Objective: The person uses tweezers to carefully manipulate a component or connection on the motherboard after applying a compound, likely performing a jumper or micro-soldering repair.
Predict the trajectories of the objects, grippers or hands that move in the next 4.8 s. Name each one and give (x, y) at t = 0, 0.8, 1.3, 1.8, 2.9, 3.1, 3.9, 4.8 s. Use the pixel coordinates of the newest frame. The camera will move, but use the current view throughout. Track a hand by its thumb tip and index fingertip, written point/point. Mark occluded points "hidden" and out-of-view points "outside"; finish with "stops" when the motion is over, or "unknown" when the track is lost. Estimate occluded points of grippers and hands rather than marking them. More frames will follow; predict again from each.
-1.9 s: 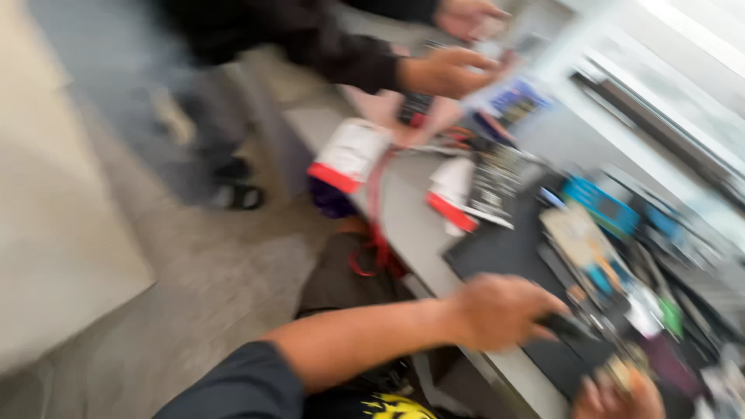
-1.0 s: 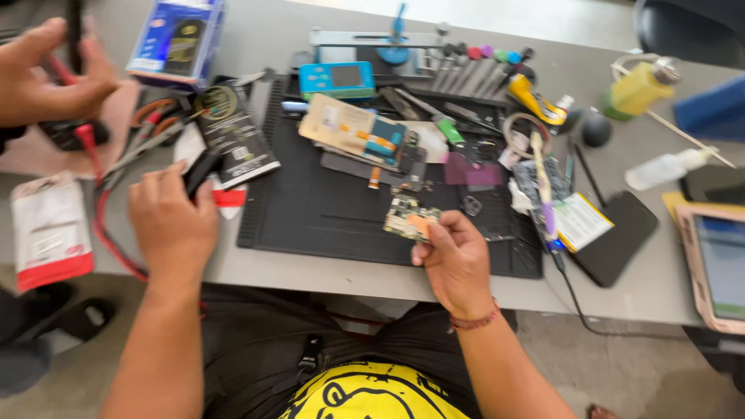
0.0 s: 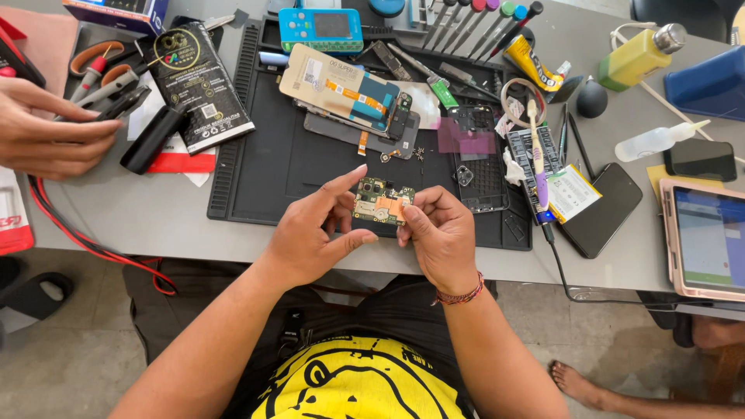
green phone motherboard with copper foil: (383, 203) (381, 212) (424, 246) (451, 289) (455, 299) (451, 295) (450, 293) (444, 293)
left hand: (371, 234)/(358, 168) (362, 235)/(354, 180) (403, 283)/(384, 214) (422, 333)/(405, 254) (419, 339)/(408, 267) (418, 337)/(409, 263) (420, 335)/(408, 260) (418, 331)/(404, 254)
right hand: (409, 208)/(413, 206) (413, 217)/(416, 195) (468, 249)/(470, 216) (504, 303)/(512, 255) (505, 315)/(519, 268) (503, 309)/(515, 260) (500, 305)/(512, 259) (491, 305)/(501, 260)

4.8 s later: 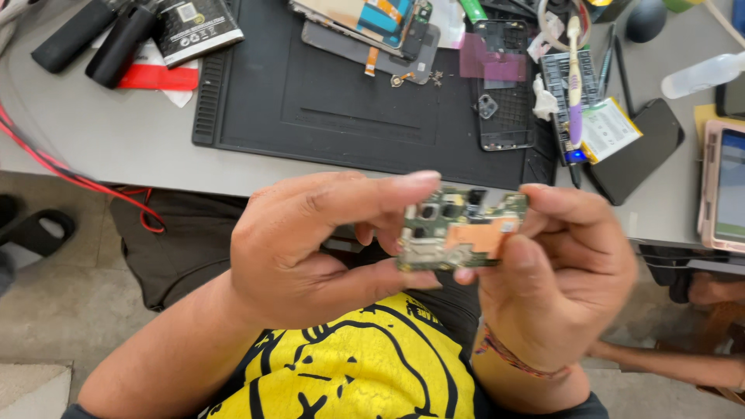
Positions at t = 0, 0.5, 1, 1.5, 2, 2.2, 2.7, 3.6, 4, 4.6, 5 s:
green phone motherboard with copper foil: (461, 229) (388, 236) (389, 208) (387, 206) (391, 197) (408, 165) (458, 216) (462, 233) stops
green-patterned metal tweezers: (607, 66) (607, 66) (595, 56) (674, 56) (739, 123) (690, 188) (538, 349) (505, 354) stops
left hand: (429, 271)/(417, 179) (361, 239)/(370, 249) (360, 219)/(380, 214) (357, 215)/(379, 207) (360, 208)/(378, 208) (374, 183)/(369, 225) (414, 219)/(381, 281) (417, 229)/(348, 290) (419, 235)/(355, 292) stops
right hand: (516, 244)/(528, 195) (481, 202)/(471, 192) (584, 83)/(600, 75) (671, 71)/(687, 55) (672, 131)/(729, 107) (605, 193)/(618, 182) (480, 299)/(532, 320) (474, 310)/(520, 341) (470, 316)/(521, 349) stops

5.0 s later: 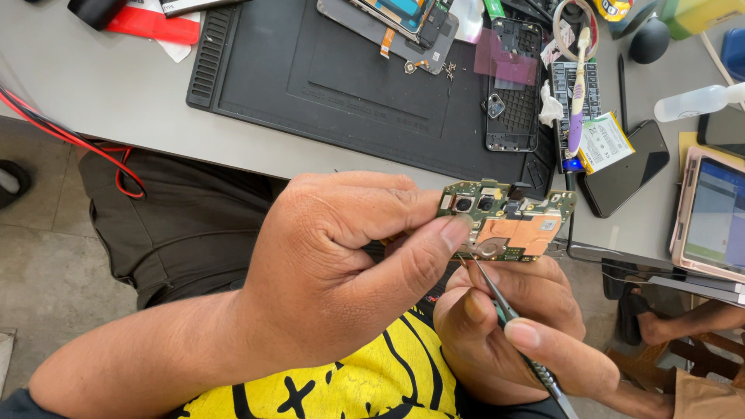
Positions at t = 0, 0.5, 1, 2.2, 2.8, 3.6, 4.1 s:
green phone motherboard with copper foil: (505, 221) (505, 222) (504, 222) (492, 217) (488, 216) (488, 218) (494, 226)
green-patterned metal tweezers: (519, 342) (517, 342) (519, 341) (548, 337) (529, 338) (522, 340) (521, 341)
left hand: (454, 219)/(379, 268) (455, 217)/(378, 269) (455, 219)/(382, 267) (453, 219)/(400, 278) (448, 217)/(390, 268) (445, 221)/(391, 269) (449, 231)/(402, 273)
right hand: (485, 300)/(533, 340) (485, 299)/(531, 340) (486, 301)/(532, 341) (513, 311)/(552, 329) (494, 309)/(532, 326) (489, 306)/(528, 324) (485, 309)/(528, 332)

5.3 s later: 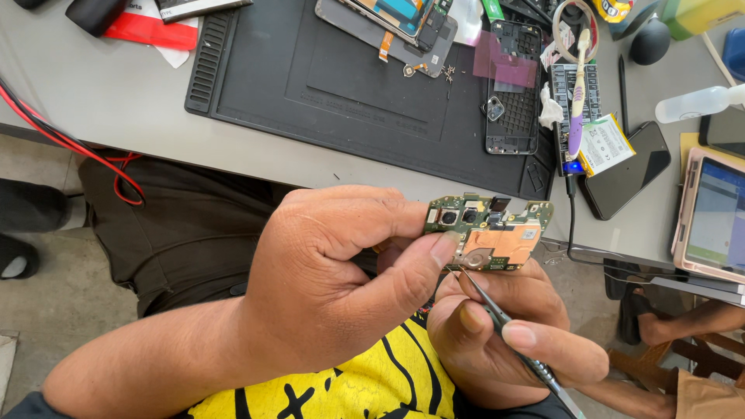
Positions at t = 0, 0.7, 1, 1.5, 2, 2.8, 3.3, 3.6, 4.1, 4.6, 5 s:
green phone motherboard with copper foil: (487, 233) (486, 232) (484, 233) (482, 231) (485, 232) (474, 193) (444, 179) (415, 184) (403, 189) (461, 160) (431, 163)
green-patterned metal tweezers: (518, 348) (517, 346) (517, 346) (519, 347) (523, 347) (654, 286) (533, 215) (507, 213) (486, 228) (544, 235) (419, 296)
left hand: (444, 237)/(379, 279) (443, 234)/(377, 278) (441, 232)/(375, 277) (440, 232)/(374, 278) (440, 232)/(377, 277) (423, 192)/(414, 220) (417, 189)/(414, 198) (390, 192)/(375, 205) (401, 200)/(372, 222) (393, 197)/(407, 162) (412, 204)/(426, 193)
right hand: (485, 316)/(527, 339) (477, 313)/(524, 338) (479, 313)/(522, 333) (481, 316)/(523, 331) (484, 314)/(529, 336) (610, 258)/(533, 268) (456, 202)/(467, 224) (436, 209)/(453, 218) (425, 212)/(433, 226) (480, 193)/(486, 199) (413, 220)/(427, 206)

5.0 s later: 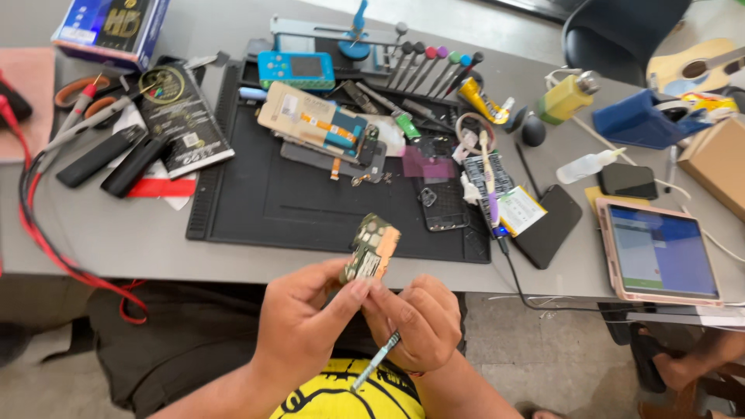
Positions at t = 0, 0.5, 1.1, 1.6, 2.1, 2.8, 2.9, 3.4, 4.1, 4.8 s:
green phone motherboard with copper foil: (371, 249) (374, 265) (384, 265) (387, 263) (390, 264) (382, 273) (386, 276) (406, 284) (404, 289) (399, 292)
green-patterned metal tweezers: (378, 357) (440, 284) (452, 290) (445, 296) (438, 293) (444, 296) (449, 300) (470, 319) stops
left hand: (362, 282)/(373, 272) (357, 270)/(350, 292) (359, 280)/(364, 274) (362, 277)/(355, 272) (365, 282)/(365, 271) (349, 289)/(363, 278) (351, 288)/(366, 283) (374, 310)/(381, 295) (379, 304)/(388, 304) (364, 305)/(378, 304)
right hand: (366, 295)/(373, 282) (397, 271)/(394, 278) (420, 272)/(402, 281) (416, 276)/(410, 297) (407, 276)/(407, 298) (413, 283)/(410, 310) (416, 284)/(417, 314) (435, 295)/(429, 324) (434, 295)/(427, 324) (435, 302)/(426, 328)

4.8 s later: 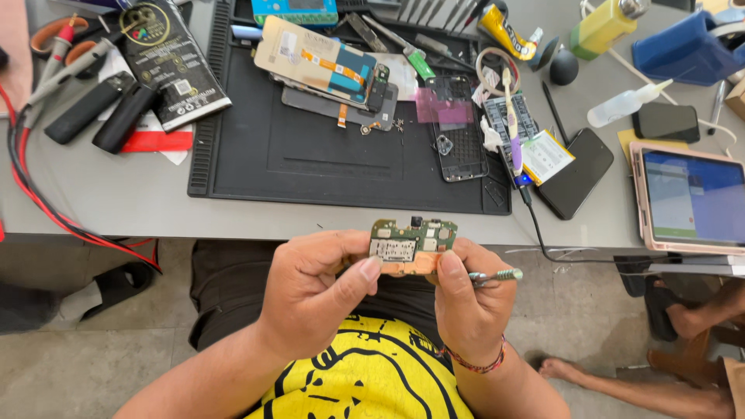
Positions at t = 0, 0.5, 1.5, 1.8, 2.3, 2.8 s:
green phone motherboard with copper foil: (412, 247) (399, 221) (335, 164) (334, 169) (334, 163) (330, 170)
green-patterned metal tweezers: (491, 276) (467, 260) (592, 153) (555, 122) stops
left hand: (375, 261)/(389, 260) (362, 238)/(351, 208) (336, 173)/(324, 169) (337, 175)/(321, 161) (333, 175)/(319, 134) (329, 182)/(311, 133)
right hand: (451, 257)/(441, 284) (435, 234)/(427, 249) (574, 166)/(576, 168) (555, 138)/(558, 138) (568, 138)/(573, 133) (477, 236)/(478, 242)

